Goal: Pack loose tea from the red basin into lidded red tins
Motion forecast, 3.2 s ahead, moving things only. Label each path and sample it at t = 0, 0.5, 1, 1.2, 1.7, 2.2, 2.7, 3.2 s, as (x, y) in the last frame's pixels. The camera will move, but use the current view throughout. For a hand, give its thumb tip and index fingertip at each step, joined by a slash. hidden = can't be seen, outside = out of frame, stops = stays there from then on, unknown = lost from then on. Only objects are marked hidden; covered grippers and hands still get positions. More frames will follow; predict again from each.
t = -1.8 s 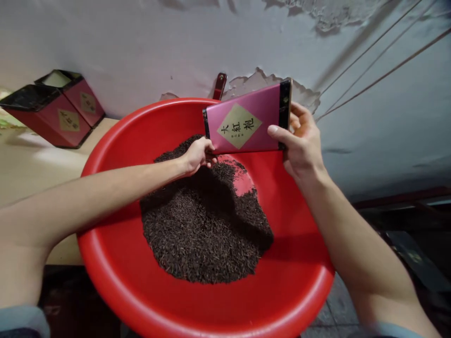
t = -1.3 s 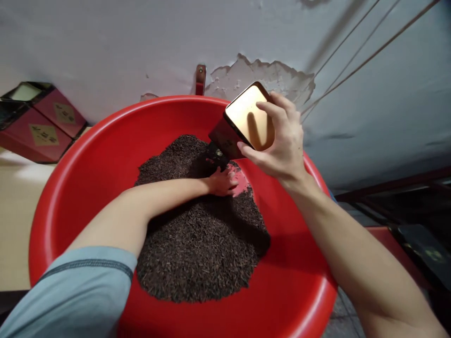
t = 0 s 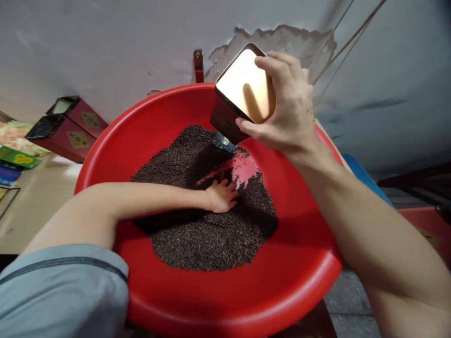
red tea tin: (242, 96) (231, 116) (211, 137) (223, 160) (228, 162) (228, 167) (226, 167) (227, 162)
clear plastic liner bag: hidden hidden (196, 132) (221, 151) (227, 147) (235, 148) (233, 141) (228, 148)
left hand: (237, 203)/(235, 196) (178, 207)/(181, 201) (188, 132)/(196, 124) (209, 139)/(219, 137) (222, 149)/(222, 147) (209, 147)/(215, 146) (205, 137)/(206, 133) (205, 162)/(214, 140)
right hand: (240, 125)/(251, 66) (232, 124)/(252, 81) (240, 129)/(245, 99) (235, 129)/(225, 126) (240, 148)/(234, 153) (252, 133)/(263, 144) (275, 145)/(254, 142) (252, 165)/(238, 143)

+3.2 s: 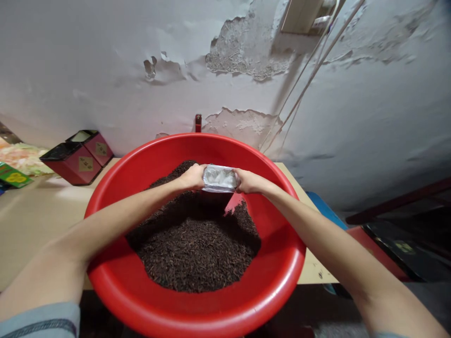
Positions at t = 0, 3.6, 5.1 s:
left hand: (202, 187)/(209, 171) (193, 210)/(199, 185) (219, 176)/(228, 172)

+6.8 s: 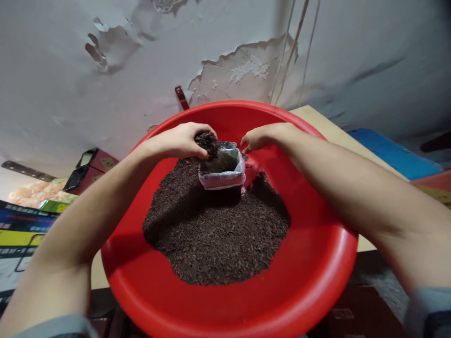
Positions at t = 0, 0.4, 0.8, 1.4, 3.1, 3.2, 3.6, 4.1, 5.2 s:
left hand: (204, 157)/(214, 144) (221, 148)/(231, 127) (194, 190)/(188, 174) (176, 238)/(187, 216) (193, 213)/(194, 190) (190, 216)/(191, 194) (176, 203)/(187, 187) (209, 156)/(230, 139) (197, 233)/(201, 201)
right hand: (244, 155)/(243, 151) (244, 155)/(242, 150) (243, 150)/(245, 145) (242, 145)/(251, 146) (243, 156)/(242, 153) (243, 156)/(241, 152) (244, 154)/(242, 150) (246, 155)/(241, 152) (228, 173)/(225, 182)

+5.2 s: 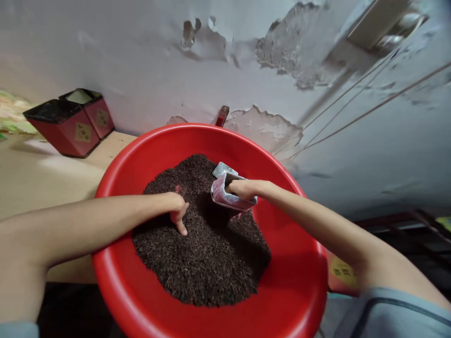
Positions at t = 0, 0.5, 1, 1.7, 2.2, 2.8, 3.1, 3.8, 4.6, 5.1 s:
left hand: (184, 238)/(191, 206) (195, 235)/(199, 198) (196, 239)/(198, 198) (187, 228)/(197, 208) (219, 178)/(226, 169) (259, 176)/(268, 157) unknown
right hand: (242, 194)/(233, 200) (242, 196)/(236, 201) (233, 192)/(228, 197) (256, 187)/(249, 187) unknown

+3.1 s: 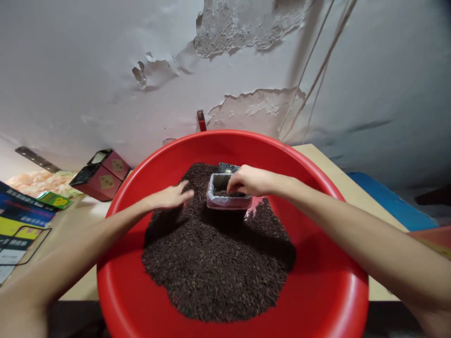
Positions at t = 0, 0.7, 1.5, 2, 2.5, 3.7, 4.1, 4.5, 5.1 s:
right hand: (239, 187)/(228, 192) (235, 190)/(220, 198) (237, 161)/(228, 162) (244, 162)/(240, 163) (244, 170)/(245, 166) (248, 166)/(246, 162) stops

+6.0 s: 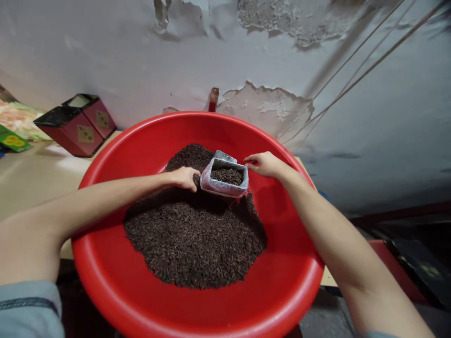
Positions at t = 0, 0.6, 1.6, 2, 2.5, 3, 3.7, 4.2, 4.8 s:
handful of loose tea: hidden hidden hidden (187, 173) (239, 152) (226, 172) stops
left hand: (193, 191)/(200, 181) (224, 168)/(234, 160) (160, 218)/(170, 197) (189, 188)/(195, 173) (238, 158)/(251, 149) (214, 184)/(223, 165) (213, 187)/(219, 179) (194, 168)/(197, 167) (182, 219)/(188, 204)
right hand: (248, 165)/(243, 162) (248, 165)/(242, 163) (248, 161)/(242, 158) (247, 162)/(241, 159) (248, 164)/(244, 160) (246, 177)/(236, 176) (243, 170)/(230, 173) (239, 174)/(225, 183) (234, 172)/(216, 177)

